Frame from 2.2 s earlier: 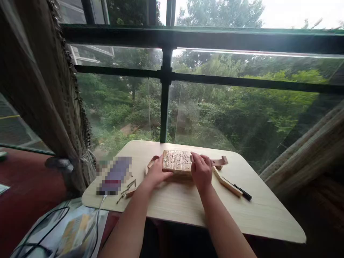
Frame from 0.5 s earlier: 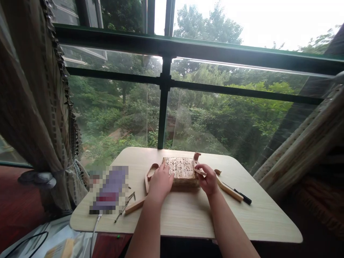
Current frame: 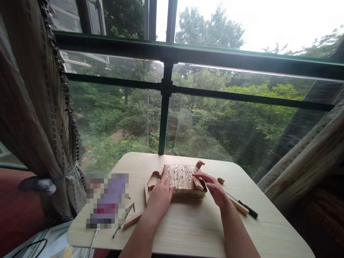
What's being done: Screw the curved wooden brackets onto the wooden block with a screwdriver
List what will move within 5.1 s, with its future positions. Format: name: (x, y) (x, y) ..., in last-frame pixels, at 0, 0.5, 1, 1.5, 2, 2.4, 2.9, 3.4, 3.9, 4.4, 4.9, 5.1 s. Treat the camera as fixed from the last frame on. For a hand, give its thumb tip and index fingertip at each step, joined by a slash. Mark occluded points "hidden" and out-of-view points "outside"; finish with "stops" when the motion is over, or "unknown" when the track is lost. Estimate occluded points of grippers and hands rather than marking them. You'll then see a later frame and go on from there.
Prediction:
small metal screw: hidden hidden hidden hidden hidden hidden hidden (196, 162) (202, 169) (202, 172) (209, 168) (204, 170)
left hand: (172, 184)/(171, 176) (172, 186)/(170, 176) (172, 187)/(170, 176) (134, 194)/(135, 193) (125, 195)/(129, 198) (133, 191)/(133, 193) (133, 184)/(137, 185) (198, 162)/(195, 160) (206, 169)/(199, 167) (207, 173)/(199, 170) (192, 165)/(195, 163) (189, 168)/(191, 161)
right hand: (202, 181)/(193, 175) (199, 180)/(193, 173) (199, 177)/(195, 172) (198, 174)/(194, 170) (202, 171)/(197, 171) (202, 171)/(197, 170) (209, 169)/(203, 167) (208, 171)/(205, 168) (203, 174)/(201, 167) (203, 173)/(201, 170) (208, 169)/(207, 167) (205, 170)/(202, 167)

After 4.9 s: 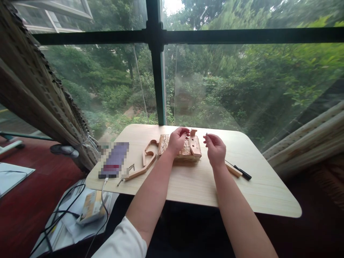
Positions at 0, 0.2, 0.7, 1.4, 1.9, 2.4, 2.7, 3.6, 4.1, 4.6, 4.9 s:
black-handled screwdriver: (239, 171) (239, 171) (239, 171) (239, 171) (239, 171) (239, 171) (239, 171) (239, 171) (257, 155) (206, 126) (206, 126)
small metal screw: (206, 135) (201, 138) (196, 140) stops
left hand: (188, 133)/(190, 131) (185, 136)/(189, 129) (192, 144)/(191, 138) (191, 143)/(193, 139) (193, 145)/(196, 139) (193, 143)/(196, 140) stops
right hand: (205, 136)/(204, 135) (202, 137)/(199, 135) (199, 140)/(197, 140) (198, 141)/(194, 139) (199, 141)/(195, 139) (199, 141)/(195, 140) (198, 142)/(194, 140) (255, 167)/(248, 160) (270, 149)/(267, 148) (208, 117)/(206, 117) (208, 118)/(205, 118)

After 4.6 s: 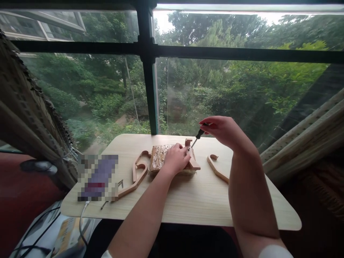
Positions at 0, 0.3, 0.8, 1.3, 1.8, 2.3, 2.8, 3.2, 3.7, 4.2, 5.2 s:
right hand: (200, 127)/(198, 126) (200, 127)/(198, 128) (197, 129)/(194, 129) (197, 128)/(195, 128) (198, 128)/(195, 128) (197, 127)/(194, 126) (197, 125)/(194, 124) (195, 126)/(193, 125) (195, 125)/(190, 121) (192, 126)/(191, 124) (192, 128)/(191, 127)

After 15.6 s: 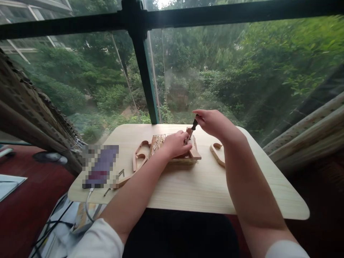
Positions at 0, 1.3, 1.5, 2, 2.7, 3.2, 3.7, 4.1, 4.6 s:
black-handled screwdriver: (193, 127) (192, 128) (191, 128) (192, 127) (195, 128) (193, 129) (201, 118) stops
left hand: (190, 144)/(188, 140) (191, 143)/(188, 141) (191, 143)/(188, 141) (190, 143)/(188, 141) (191, 143)/(190, 140) (191, 142)/(189, 141) (178, 135)/(185, 127) (180, 128)/(182, 123) (189, 134)/(192, 130)
right hand: (197, 117)/(193, 114) (188, 117)/(191, 119) (190, 117)/(187, 110) (190, 119)/(190, 114) (193, 118)/(191, 119) (189, 119)/(195, 123) (203, 103)/(203, 108) (202, 104)/(202, 110) (205, 104)/(205, 110)

